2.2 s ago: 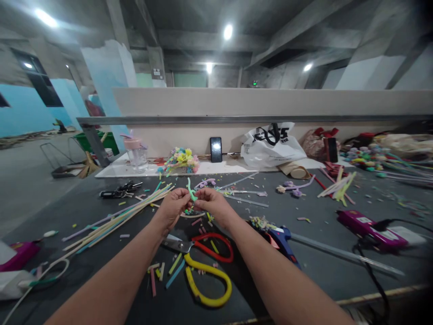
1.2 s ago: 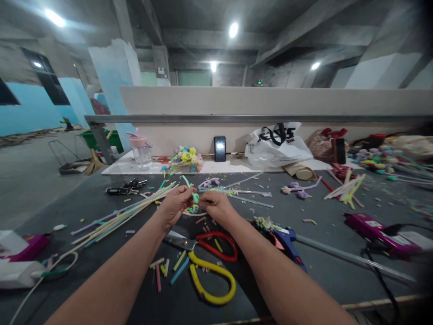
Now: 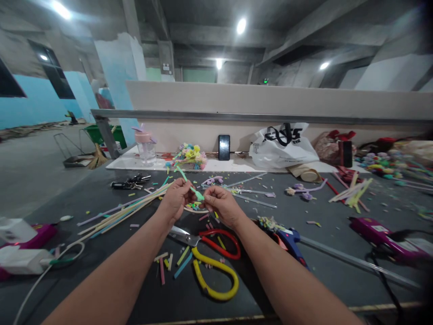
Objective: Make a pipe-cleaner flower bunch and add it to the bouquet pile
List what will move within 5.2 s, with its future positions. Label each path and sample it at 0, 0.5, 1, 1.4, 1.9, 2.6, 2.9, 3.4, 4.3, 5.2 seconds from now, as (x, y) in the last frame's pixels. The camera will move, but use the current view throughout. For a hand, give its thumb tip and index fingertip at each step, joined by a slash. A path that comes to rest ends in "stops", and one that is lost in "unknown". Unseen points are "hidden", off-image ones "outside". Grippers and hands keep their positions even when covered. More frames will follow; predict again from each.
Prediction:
green pipe cleaner: (193, 190) (186, 194) (201, 196) (197, 192) (185, 189) (184, 182) (182, 183) (189, 183) (218, 215) (216, 213)
left hand: (192, 182)/(190, 187) (185, 179)/(181, 184) (201, 187)/(200, 190) (198, 189)/(195, 181) (190, 186)/(187, 174) (189, 180)/(187, 181) (186, 180)/(182, 184) (187, 178)/(189, 178) (200, 195)/(201, 194) (202, 193)/(203, 197)
right hand: (205, 197)/(206, 198) (200, 208)/(202, 210) (203, 196)/(206, 200) (199, 203)/(203, 203) (193, 210)/(198, 212) (196, 202)/(198, 209) (194, 205)/(198, 211) (199, 203)/(199, 205) (208, 195)/(203, 205) (206, 195)/(205, 199)

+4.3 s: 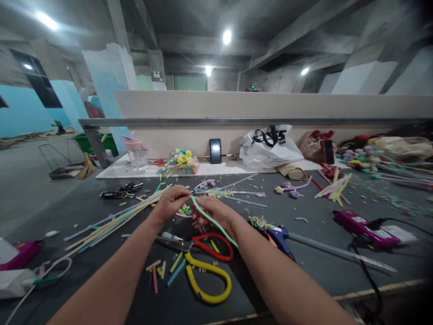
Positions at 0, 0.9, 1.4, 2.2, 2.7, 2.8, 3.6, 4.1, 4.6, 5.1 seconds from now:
green pipe cleaner: (208, 218) (207, 216) (197, 197) (193, 203) (193, 200) (193, 200) (195, 196) (193, 205) (200, 201) (194, 199)
right hand: (198, 198)/(194, 208) (196, 199)/(196, 202) (197, 198)/(197, 203) (192, 206)/(195, 213) (195, 198)/(193, 208) (195, 198)/(193, 208) (198, 196)/(196, 206) (195, 204)/(195, 211) (200, 193)/(197, 203) (196, 199)/(195, 205)

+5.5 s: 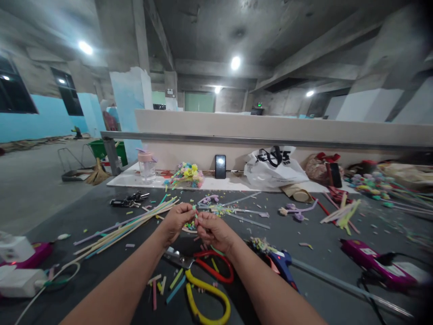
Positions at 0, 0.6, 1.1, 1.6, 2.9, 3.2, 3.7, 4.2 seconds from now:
green pipe cleaner: (198, 217) (195, 215) (203, 235) (214, 245) (197, 211) (196, 218) (227, 230) (220, 237)
left hand: (198, 211)/(196, 217) (193, 207)/(193, 209) (183, 204)/(183, 204) (195, 212)/(198, 210) (197, 212)/(193, 220) (198, 214)/(193, 220) (193, 205)/(194, 206) (194, 215)/(193, 214)
right hand: (199, 218)/(198, 224) (196, 218)/(196, 223) (209, 204)/(201, 211) (197, 217)/(195, 223) (199, 219)/(200, 226) (200, 222)/(201, 228) (221, 197)/(215, 201) (218, 204)/(214, 207)

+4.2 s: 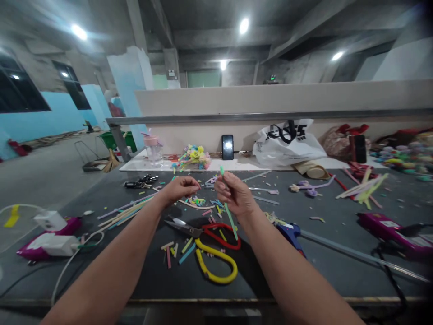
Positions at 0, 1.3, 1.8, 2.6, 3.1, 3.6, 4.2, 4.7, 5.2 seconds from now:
green pipe cleaner: (227, 208) (239, 213) (232, 207) (221, 212) stops
short pink pipe cleaner piece: (168, 257) hidden hidden hidden hidden (200, 194) (205, 195) (204, 196) (197, 189)
bunch of yellow and pastel pipe cleaner scraps: (177, 248) (188, 213) (199, 204) (202, 214) stops
left hand: (201, 190)/(201, 190) (189, 208)/(193, 211) (199, 204)/(202, 200) (192, 192)/(194, 189) (191, 201)/(191, 201) (199, 197)/(200, 196) (201, 198)/(203, 198) (199, 198)/(200, 201) (193, 194)/(194, 196)
right hand: (224, 177)/(220, 180) (224, 179)/(221, 183) (223, 178)/(220, 181) (208, 188)/(208, 190) (206, 192)/(206, 194) (204, 193)/(205, 190) (206, 193)/(207, 197) unknown

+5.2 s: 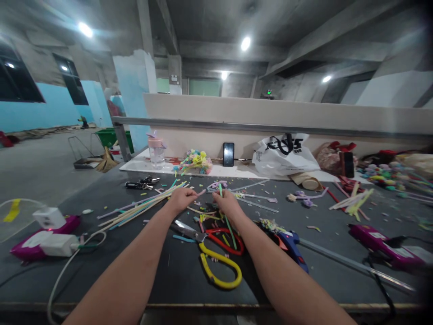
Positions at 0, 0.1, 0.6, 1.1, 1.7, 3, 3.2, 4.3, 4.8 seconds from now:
green pipe cleaner: (226, 218) (226, 218) (223, 234) stops
red and yellow scissors: (210, 248) (210, 248) (208, 246) (208, 226) (226, 199) (227, 227) (227, 228) (235, 254) (238, 259)
short pink pipe cleaner piece: (201, 193) (193, 188) (188, 184) (179, 180) (188, 180) (203, 188) (204, 190) hidden hidden
left hand: (197, 198)/(198, 201) (191, 192)/(192, 196) (185, 187)/(188, 187) (178, 183)/(180, 183) (186, 182)/(187, 184) (201, 187)/(200, 194) (204, 191)/(201, 196) (191, 229)/(185, 231) (177, 238)/(181, 240)

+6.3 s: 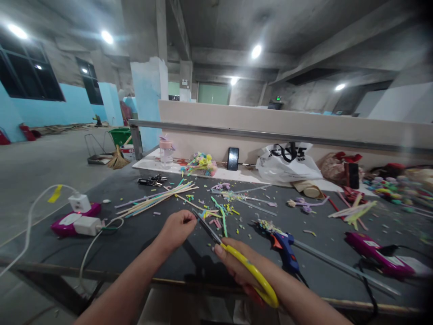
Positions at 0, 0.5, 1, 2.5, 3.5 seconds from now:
red and yellow scissors: (232, 254) (231, 252) (230, 255) (264, 263) (264, 262)
left hand: (194, 221)/(195, 227) (195, 222)/(196, 227) (194, 223)/(194, 227) (204, 220)/(205, 224) (205, 211)/(207, 211)
right hand: (215, 247)/(225, 260) (214, 244)/(223, 259) (214, 249)/(224, 263) (259, 244)/(242, 247) (258, 244)/(242, 247)

